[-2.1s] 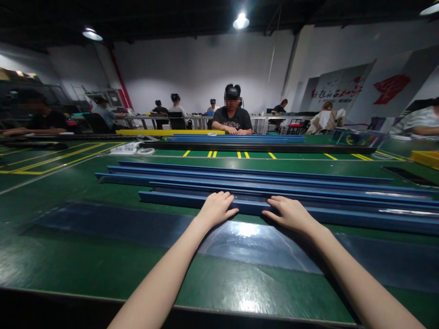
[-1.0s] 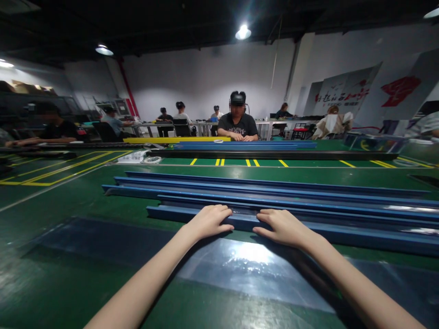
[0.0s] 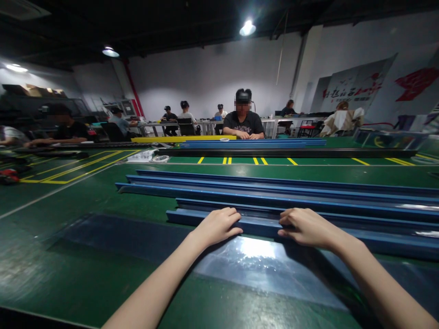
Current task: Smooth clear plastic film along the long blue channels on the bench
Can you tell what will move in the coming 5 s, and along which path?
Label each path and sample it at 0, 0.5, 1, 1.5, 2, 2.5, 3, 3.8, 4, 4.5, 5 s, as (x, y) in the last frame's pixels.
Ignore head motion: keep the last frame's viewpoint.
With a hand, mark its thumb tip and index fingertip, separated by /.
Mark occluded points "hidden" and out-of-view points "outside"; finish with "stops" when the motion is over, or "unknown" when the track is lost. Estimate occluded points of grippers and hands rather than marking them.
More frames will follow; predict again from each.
long blue channel: (305, 230) (308, 230) (302, 228) (295, 227) (291, 228) (288, 227) (290, 228) (286, 228) (285, 227) (285, 226) (294, 230)
left hand: (242, 231)/(240, 222) (224, 228)/(225, 219) (215, 225)/(217, 216) (209, 224)/(210, 217) (197, 223)/(198, 216) (195, 222)/(192, 220) (208, 225)/(203, 223) (198, 224)/(195, 219) (196, 223)/(194, 219) (196, 222)/(192, 218) (208, 225)/(205, 219)
right hand: (279, 231)/(288, 236) (274, 232)/(275, 231) (250, 228)/(258, 230) (235, 226)/(243, 229) (231, 226)/(235, 226) (231, 225)/(238, 230) (246, 229)/(254, 233) (225, 224)/(233, 228) (219, 223)/(227, 228) (215, 223)/(220, 223) (230, 224)/(233, 226)

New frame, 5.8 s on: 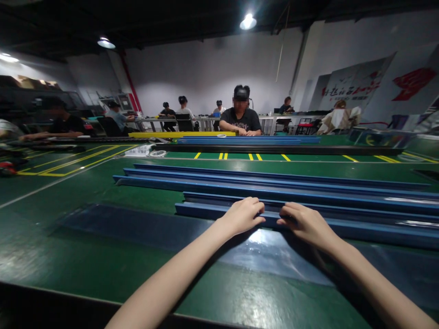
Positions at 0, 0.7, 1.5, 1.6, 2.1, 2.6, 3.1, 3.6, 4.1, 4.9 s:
long blue channel: (309, 221) (312, 217) (300, 212) (297, 212) (292, 212) (282, 209) (281, 209) (279, 207) (277, 202) (274, 198)
left hand: (264, 220)/(260, 216) (233, 211)/(231, 209) (215, 208)/(215, 203) (229, 210)/(229, 204) (241, 208)/(239, 207) (214, 203)/(213, 203) (231, 201)/(227, 200) (221, 192)/(218, 199) (218, 189)/(215, 196) (216, 189)/(214, 195)
right hand: (280, 219)/(284, 221) (261, 211)/(257, 212) (278, 210)/(278, 213) (270, 209)/(271, 212) (265, 210)/(256, 209) (299, 213)/(306, 214) (292, 211)/(300, 213) (288, 209)/(297, 211) (286, 204)/(294, 205) (283, 201)/(291, 202)

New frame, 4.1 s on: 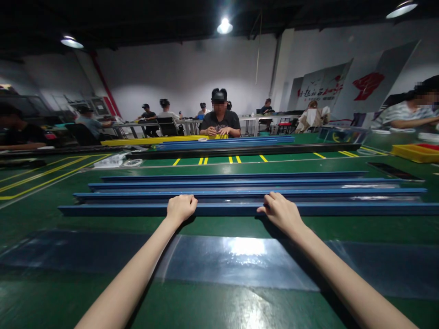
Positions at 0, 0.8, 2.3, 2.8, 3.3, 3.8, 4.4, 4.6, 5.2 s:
long blue channel: (250, 206) (248, 201) (246, 205) (244, 202) (243, 199) (242, 195) (243, 197) stops
right hand: (259, 207)/(266, 207) (257, 204)/(263, 204) (265, 208)/(274, 210) (260, 206)/(268, 209) (255, 202)/(263, 204) (252, 198)/(259, 200) (252, 201)/(260, 203) (252, 202)/(260, 204) (257, 201)/(265, 204)

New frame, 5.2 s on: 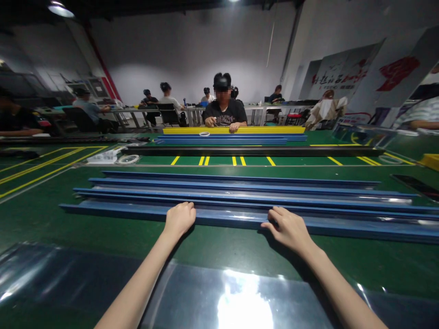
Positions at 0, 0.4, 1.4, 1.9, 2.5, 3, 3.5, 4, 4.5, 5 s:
long blue channel: (243, 182) (243, 182) (243, 183) (243, 184) (247, 176) (252, 218) (248, 239) (245, 239) (246, 243) (245, 244)
left hand: (191, 207)/(192, 213) (200, 191)/(201, 195) (221, 181)/(216, 189) (218, 173)/(216, 181) (216, 159)/(212, 167) (212, 201)/(207, 211) (208, 220)/(203, 230) (206, 223)/(202, 232) (205, 230)/(202, 238) (206, 213)/(205, 209)
right hand: (263, 222)/(271, 224) (264, 204)/(269, 210) (254, 180)/(260, 190) (259, 172)/(263, 184) (278, 160)/(279, 172) (293, 202)/(295, 214) (283, 224)/(283, 235) (276, 227)/(277, 237) (276, 234)/(277, 245) (269, 217)/(274, 222)

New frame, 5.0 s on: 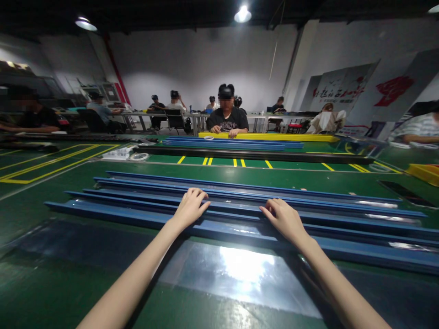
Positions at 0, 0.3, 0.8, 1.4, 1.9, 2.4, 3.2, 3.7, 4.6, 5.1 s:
long blue channel: (245, 213) (245, 213) (245, 211) (247, 195) stops
long blue channel: (242, 232) (242, 232) (242, 232) (242, 232) (242, 232) (241, 231) (226, 212) (211, 209) (197, 207) (191, 205)
left hand: (209, 203)/(208, 200) (205, 206)/(206, 205) (205, 202)/(206, 204) (203, 193)/(205, 195) (207, 193)/(206, 193) (219, 217)/(216, 216) (196, 198)/(199, 198) (198, 199)/(200, 196) (238, 203)/(234, 203) (228, 200)/(227, 201)
right hand: (263, 207)/(267, 213) (260, 212)/(266, 213) (258, 208)/(265, 211) (253, 198)/(257, 200) (256, 199)/(255, 195) (270, 221)/(271, 228) (259, 205)/(257, 205) (286, 206)/(284, 209) (258, 202)/(257, 207) (258, 202)/(259, 203)

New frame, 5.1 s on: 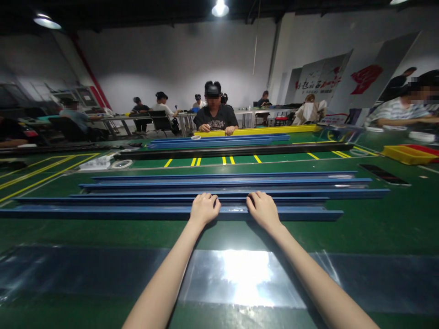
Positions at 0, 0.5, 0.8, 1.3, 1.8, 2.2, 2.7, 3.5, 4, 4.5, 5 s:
long blue channel: (180, 209) (173, 210) (169, 210) (168, 209) (163, 209) (161, 210) (161, 209) (165, 209) (164, 211) (162, 215) (162, 215)
left hand: (217, 200)/(217, 201) (206, 200)/(207, 199) (200, 200)/(202, 199) (199, 200)/(200, 198) (197, 201)/(197, 198) (225, 202)/(222, 199) (223, 202)/(222, 200) (222, 203)/(222, 199) (222, 203)/(221, 200) (222, 206)/(220, 204) (222, 207)/(220, 205)
right hand: (248, 198)/(249, 199) (266, 198)/(268, 201) (262, 199)/(262, 201) (259, 198)/(259, 201) (254, 197)/(255, 200) (252, 197)/(253, 200) (251, 202)/(253, 202) (253, 236)/(260, 236) (263, 260)/(265, 250) (261, 257)/(265, 250) (260, 249)/(263, 247)

